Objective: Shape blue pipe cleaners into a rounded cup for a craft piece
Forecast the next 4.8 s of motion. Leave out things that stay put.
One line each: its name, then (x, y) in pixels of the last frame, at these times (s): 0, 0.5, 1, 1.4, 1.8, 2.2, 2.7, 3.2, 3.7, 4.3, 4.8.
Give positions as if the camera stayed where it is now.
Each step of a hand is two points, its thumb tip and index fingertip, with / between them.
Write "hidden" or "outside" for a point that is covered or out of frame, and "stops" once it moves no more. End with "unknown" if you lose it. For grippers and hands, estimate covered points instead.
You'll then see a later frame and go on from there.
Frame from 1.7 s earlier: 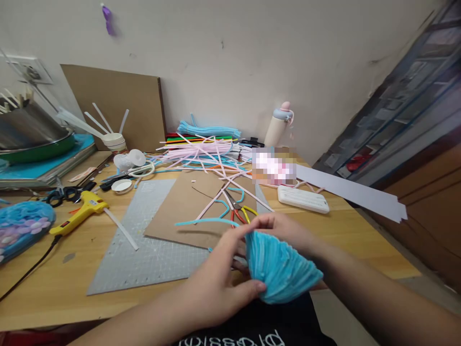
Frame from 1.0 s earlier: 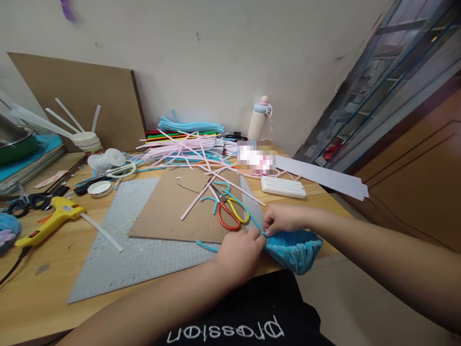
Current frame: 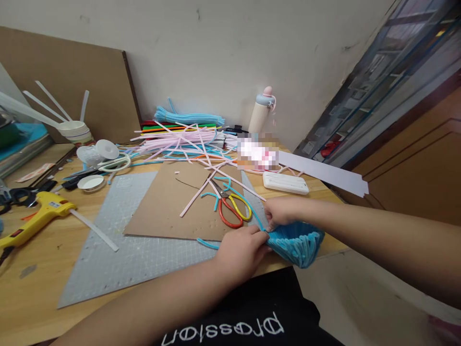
blue pipe cleaner cup with long stem: (295, 244) (294, 240) (302, 247) (197, 226) (192, 224) (193, 231) (194, 236) (196, 230) (197, 227) (198, 231) (199, 234)
left hand: (270, 250)/(265, 246) (270, 250)/(265, 248) (263, 247)/(271, 241) (194, 194)/(193, 194) (188, 197)/(190, 198) (189, 204)/(195, 202) (192, 206)/(192, 207) (190, 198)/(189, 198) (193, 201)/(195, 200) (191, 206)/(194, 207) (195, 207)/(195, 215)
right hand: (270, 231)/(274, 227) (270, 238)/(273, 227) (265, 228)/(268, 228) (201, 194)/(197, 196) (196, 199)/(193, 201) (195, 198)/(196, 202) (195, 197)/(199, 202) (198, 200)/(196, 202) (195, 198)/(197, 198) (196, 198)/(198, 200) (197, 200)/(196, 206)

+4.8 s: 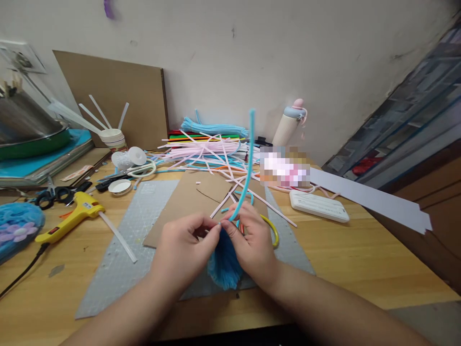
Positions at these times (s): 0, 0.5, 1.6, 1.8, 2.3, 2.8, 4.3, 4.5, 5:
left hand: (222, 227)/(219, 235) (215, 220)/(208, 228) (210, 223)/(201, 227) (209, 222)/(200, 226) (211, 219)/(201, 224) (212, 220)/(202, 225) (214, 221)/(205, 225) stops
right hand: (225, 220)/(222, 225) (222, 226)/(220, 227) (225, 238)/(212, 238) (231, 221)/(223, 221) (298, 175)/(294, 159) (298, 171)/(293, 162) (289, 174)/(281, 167) (289, 173)/(281, 166) (297, 160)/(293, 158)

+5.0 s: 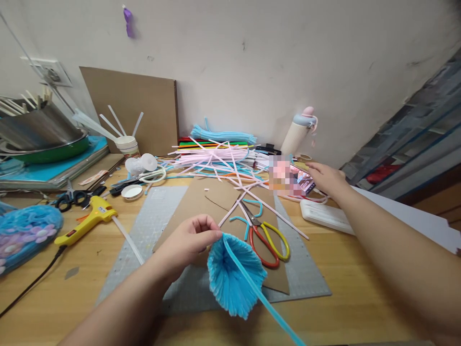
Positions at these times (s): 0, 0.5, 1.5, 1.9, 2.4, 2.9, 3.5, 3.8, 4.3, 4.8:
blue pipe cleaner cup with long stem: (236, 274) (236, 273) (239, 278) (242, 282) (241, 279) (239, 273) (251, 286) (239, 241) (241, 208) (238, 216)
left hand: (226, 232)/(218, 235) (225, 230)/(216, 235) (231, 235)/(220, 239) (233, 235)/(222, 239) (231, 234)/(221, 237) (233, 237)/(223, 240) (236, 239)/(226, 243) (217, 215)/(209, 221) (214, 213)/(208, 216) (208, 209)/(218, 209)
right hand: (309, 168)/(304, 166) (295, 168)/(285, 171) (230, 249)/(228, 238) (239, 232)/(236, 229) (302, 167)/(299, 163) (236, 248)/(235, 248) (234, 251)/(233, 242) (246, 217)/(237, 209) (257, 218)/(254, 201) (260, 230)/(252, 225)

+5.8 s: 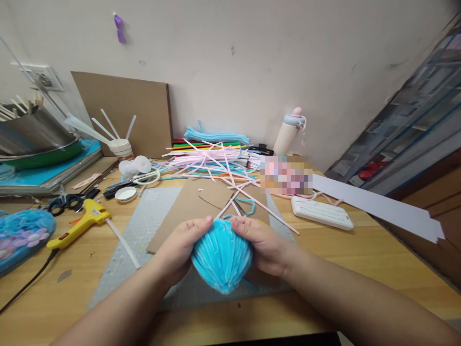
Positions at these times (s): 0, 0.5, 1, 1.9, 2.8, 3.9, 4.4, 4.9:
blue pipe cleaner cup with long stem: (221, 256) (227, 273) (220, 273) (224, 278) (229, 280) (232, 224) (224, 218) (216, 232)
short blue pipe cleaner scrap: (249, 284) (249, 284) (249, 284) (249, 284) (249, 284) (249, 284) (226, 316) (252, 306)
left hand: (216, 217)/(219, 237) (227, 224)/(231, 244) unknown
right hand: (230, 222)/(225, 231) (227, 221)/(222, 240) (220, 225)/(218, 246) (233, 247)/(220, 256) (229, 242)/(225, 254) (237, 204)/(227, 201) (239, 199)/(224, 204) (228, 219)/(218, 208)

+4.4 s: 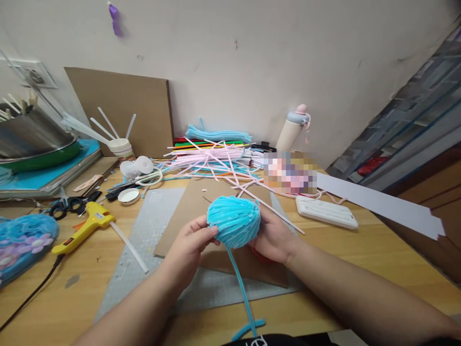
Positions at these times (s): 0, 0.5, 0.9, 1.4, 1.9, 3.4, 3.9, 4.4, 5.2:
blue pipe cleaner cup with long stem: (233, 221) (225, 236) (230, 243) (225, 244) (226, 253) (214, 232) (223, 241) (225, 247) (219, 244)
short blue pipe cleaner scrap: (248, 329) (270, 312) (276, 309) (274, 307) (275, 307) outside outside outside hidden
left hand: (221, 227)/(226, 229) (211, 213)/(224, 216) (220, 214)/(229, 223) (215, 214)/(225, 218) (218, 218)/(227, 224) (214, 217)/(227, 218) (220, 221)/(233, 225) (225, 226)/(237, 230) (223, 222)/(235, 230)
right hand: (247, 201)/(232, 206) (238, 223)/(227, 211) (237, 212)/(225, 220) (232, 209)/(219, 219) (227, 212)/(224, 228) (220, 253)/(212, 238) (210, 279)/(204, 260) (212, 295)/(216, 285) (216, 296)/(211, 281)

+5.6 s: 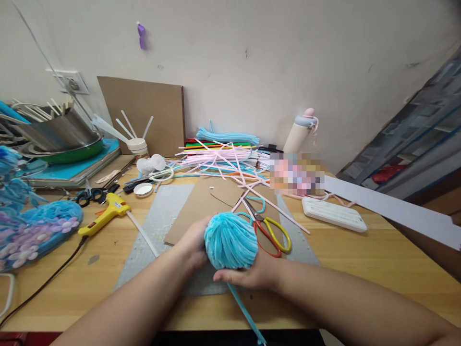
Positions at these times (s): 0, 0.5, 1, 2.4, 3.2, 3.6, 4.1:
blue pipe cleaner cup with long stem: (230, 241) (230, 239) (230, 233) (232, 259) (223, 227) (223, 238) (225, 243)
left hand: (228, 217)/(241, 221) (226, 215)/(236, 218) (223, 212)/(232, 215) (237, 214)/(238, 232) (215, 199)/(227, 206) (218, 207)/(223, 213) (230, 210)/(229, 224)
right hand: (214, 278)/(213, 256) (215, 267)/(210, 255) (215, 262)/(209, 248) (233, 214)/(222, 230) (240, 203)/(230, 208) (233, 211)/(221, 222) (231, 212)/(226, 223)

